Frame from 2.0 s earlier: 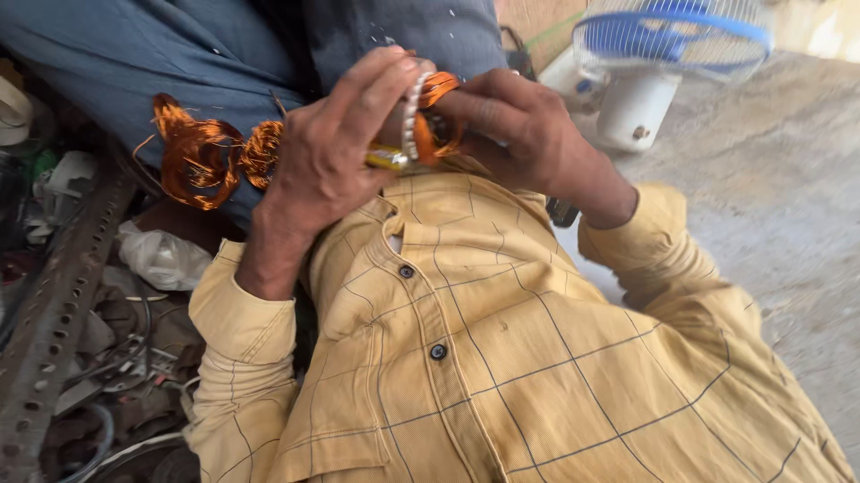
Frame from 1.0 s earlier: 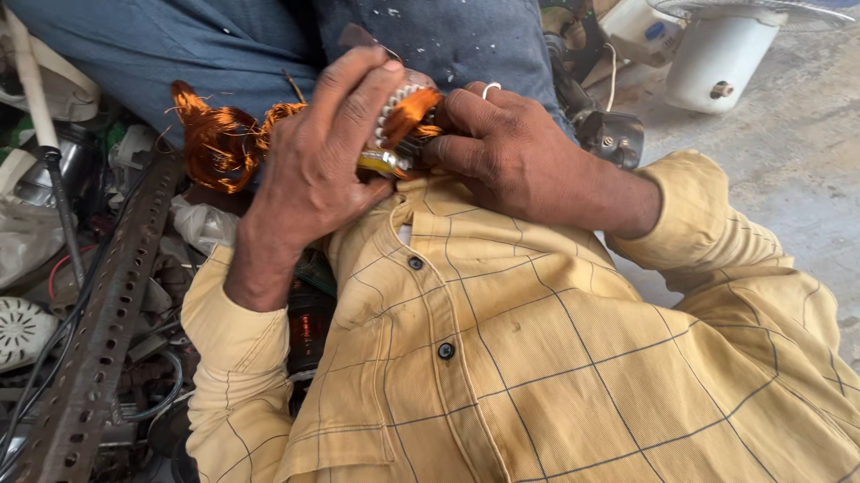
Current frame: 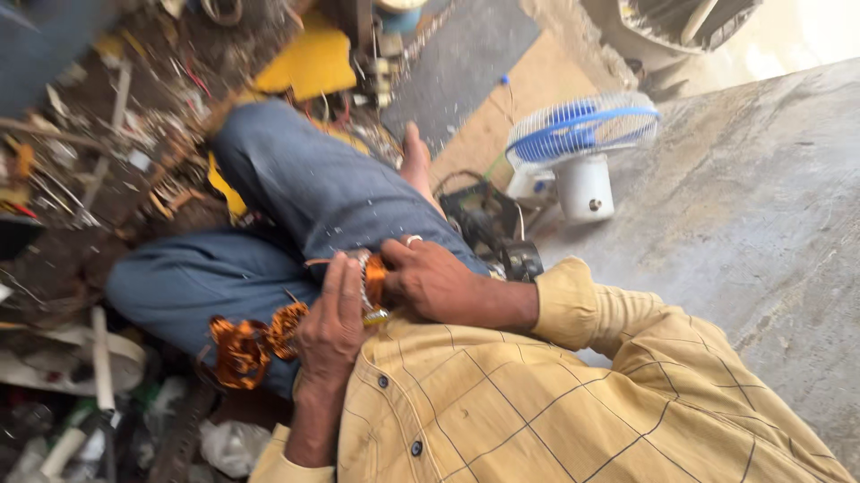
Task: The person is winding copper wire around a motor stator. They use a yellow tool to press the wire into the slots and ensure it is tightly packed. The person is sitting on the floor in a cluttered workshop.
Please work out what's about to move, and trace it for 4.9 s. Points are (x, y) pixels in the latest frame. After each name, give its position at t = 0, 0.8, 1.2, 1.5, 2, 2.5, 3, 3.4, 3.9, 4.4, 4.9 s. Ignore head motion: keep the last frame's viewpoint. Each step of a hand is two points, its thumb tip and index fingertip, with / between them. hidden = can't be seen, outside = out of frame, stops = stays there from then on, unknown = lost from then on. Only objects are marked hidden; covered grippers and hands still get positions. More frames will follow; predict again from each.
yellow-handled screwdriver: (376, 318) (368, 302) (376, 307) (374, 315) (369, 301) (369, 299) (375, 298) (380, 300) (357, 312) (332, 312) (352, 329)
left hand: (390, 306)/(346, 257) (378, 306)/(347, 251) (364, 300)/(352, 252) (358, 303)/(351, 259) (357, 302)/(350, 248) (376, 305)/(350, 245) (372, 294)/(351, 244) (366, 292)/(357, 243) (374, 315)/(337, 254) (377, 310)/(340, 275) (384, 324)/(343, 289)
right hand: (397, 302)/(389, 294) (387, 290)/(376, 279) (389, 296)/(388, 285) (383, 293)/(391, 285) (391, 298)/(386, 288) (395, 305)/(385, 287) (388, 305)/(371, 293) (395, 302)/(378, 292) (392, 308)/(388, 287) (388, 305)/(388, 284) (399, 307)/(387, 299)

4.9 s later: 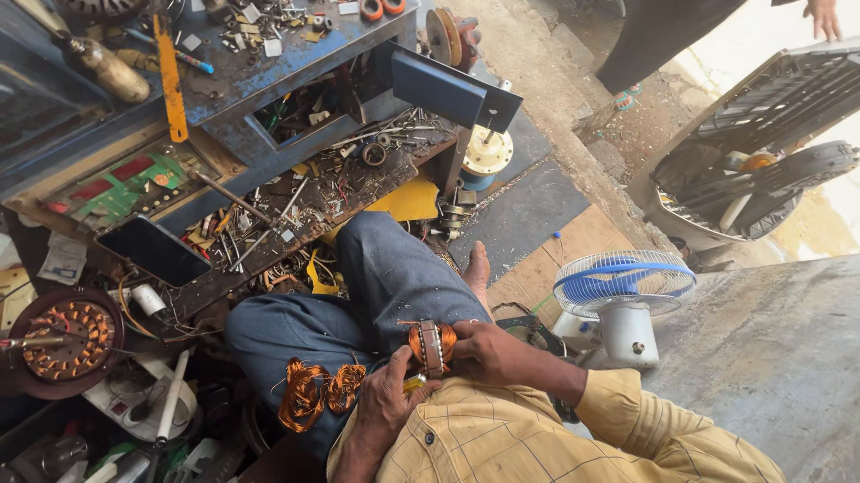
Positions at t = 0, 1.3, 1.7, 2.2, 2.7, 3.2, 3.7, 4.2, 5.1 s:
yellow-handled screwdriver: (413, 384) (405, 380) (364, 392) (422, 361) (410, 357) (392, 357) (375, 359) (386, 355) (318, 369)
left hand: (439, 385)/(411, 346) (435, 384)/(405, 338) (400, 382)/(384, 357) (442, 394)/(422, 317) (441, 391)/(419, 317) (433, 387)/(407, 318) (394, 353)/(391, 333) (399, 353)/(397, 335) (271, 361)/(330, 349)
right hand: (455, 372)/(446, 363) (454, 378)/(446, 363) (455, 379)/(455, 371) (445, 378)/(436, 357) (450, 386)/(447, 366) (460, 357)/(455, 345) (450, 356)/(450, 335) (452, 367)/(443, 346) (426, 401)/(412, 319)

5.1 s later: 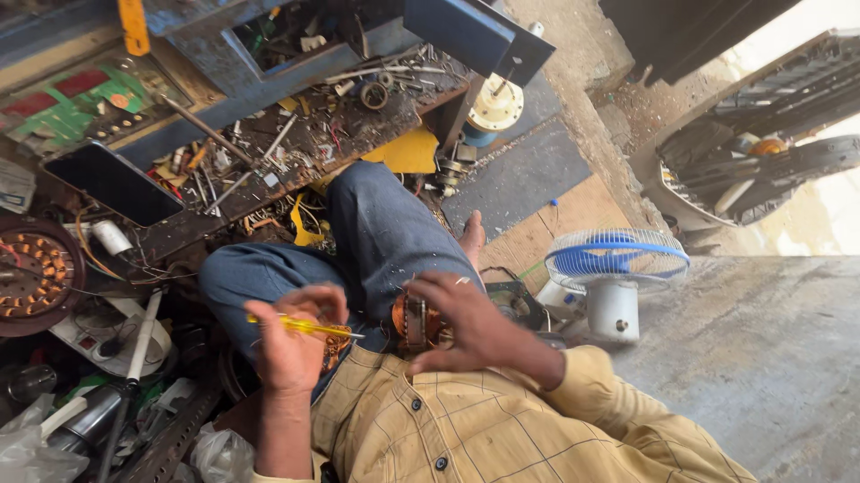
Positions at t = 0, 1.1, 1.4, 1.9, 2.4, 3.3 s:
motor stator with copper windings: (415, 322) (402, 305) (406, 304) (402, 302) (402, 296) (388, 314)
yellow-handled screwdriver: (304, 326) (361, 340) (323, 331) (304, 318) (326, 319) (255, 385)
bundle of copper wire coils: (332, 349) (268, 373) (299, 346) (285, 335) (286, 330) (241, 381)
left hand: (253, 313)/(317, 305) (352, 346)/(352, 332) (332, 332)/(326, 313) (347, 325)/(282, 300) (348, 328)/(318, 323) (288, 395)/(252, 368)
right hand: (418, 372)/(412, 286) (416, 319)/(392, 279) (422, 316)/(395, 277) (419, 315)/(392, 276) (424, 307)/(394, 268) (416, 309)/(369, 287)

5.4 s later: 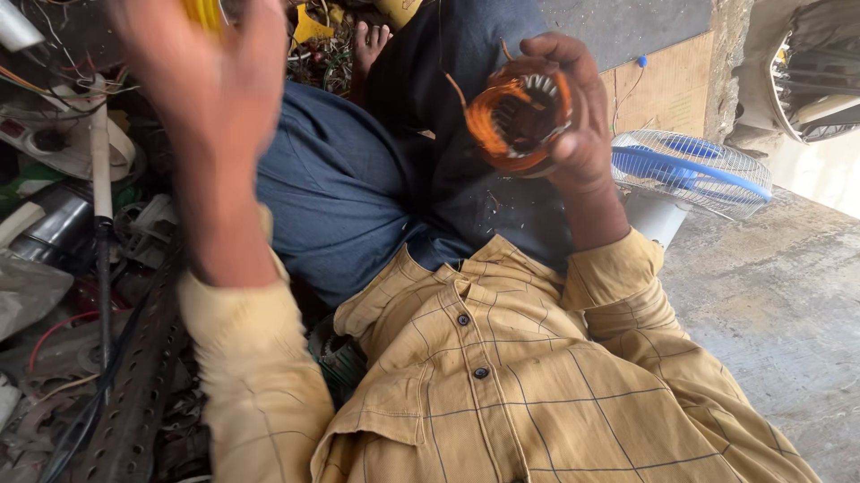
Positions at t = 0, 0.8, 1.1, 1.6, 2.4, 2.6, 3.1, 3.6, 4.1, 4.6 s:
motor stator with copper windings: (520, 118) (493, 123) (492, 126) (492, 125) (464, 51) (459, 53) (460, 47) (445, 49) (486, 35) (470, 17)
yellow-handled screwdriver: (204, 13) (411, 112) (407, 131) (403, 127) (386, 89) (379, 81) (394, 78) (388, 70) (416, 63) (391, 34)
left hand: (272, 13)/(259, 16) (455, 127)/(440, 128) (453, 141)/(440, 129) (459, 125)/(435, 104) (460, 109)/(410, 73) (449, 106)/(404, 72) (453, 105)/(408, 70) (439, 92)/(396, 50) (477, 76)/(431, 43) (458, 54)/(414, 13)
right hand: (553, 146)/(537, 50) (475, 189)/(519, 52) (477, 194)/(520, 58) (472, 193)/(506, 64) (519, 50)/(511, 2) (498, 101)/(518, 62) (485, 103)/(490, 82) (473, 117)/(473, 98) (482, 96)/(494, 73) (485, 97)/(505, 66)

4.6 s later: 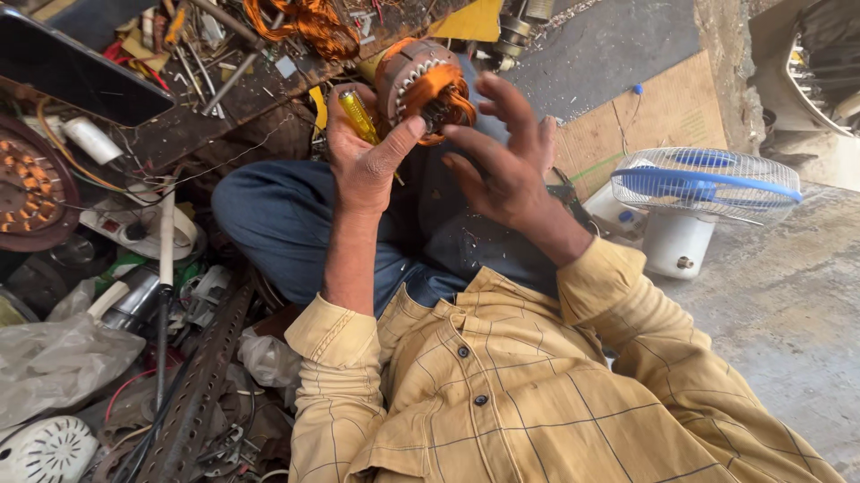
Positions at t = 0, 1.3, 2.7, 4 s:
yellow-handled screwdriver: (359, 118) (497, 146) (498, 145) hidden
left hand: (417, 123)/(377, 97) (431, 131)/(384, 68) (427, 130)/(378, 65) (426, 129)/(374, 68)
right hand: (450, 152)/(458, 126) (493, 148)/(517, 136) (481, 140)/(509, 132) (462, 155)/(456, 121)

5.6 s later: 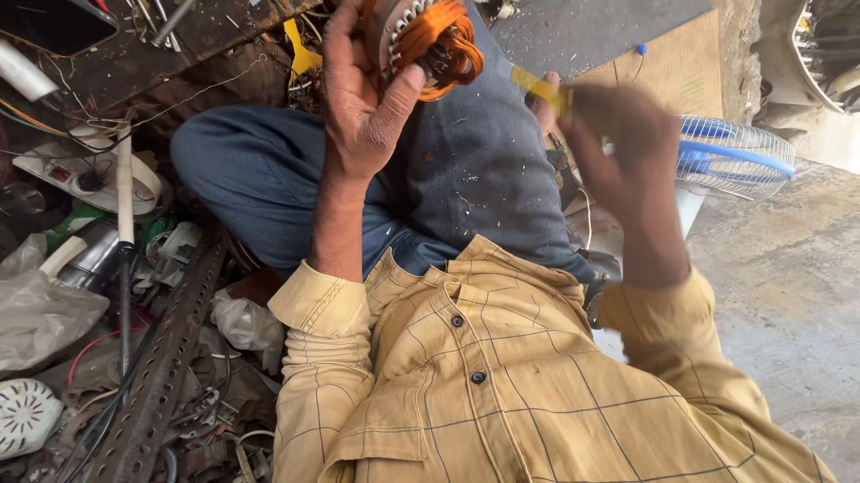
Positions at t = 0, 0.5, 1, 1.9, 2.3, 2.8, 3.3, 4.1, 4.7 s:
motor stator with copper windings: (423, 40) (429, 43) (432, 47) (447, 54) (449, 53) (426, 45) (440, 54) (469, 49) (465, 50)
left hand: (416, 75)/(368, 3) (425, 84)/(374, 3) (431, 92)/(374, 4) (453, 93)/(385, 14) (459, 96)/(386, 19) (436, 84)/(373, 6) (453, 96)/(384, 9) (486, 101)/(418, 22) (483, 108)/(418, 5)

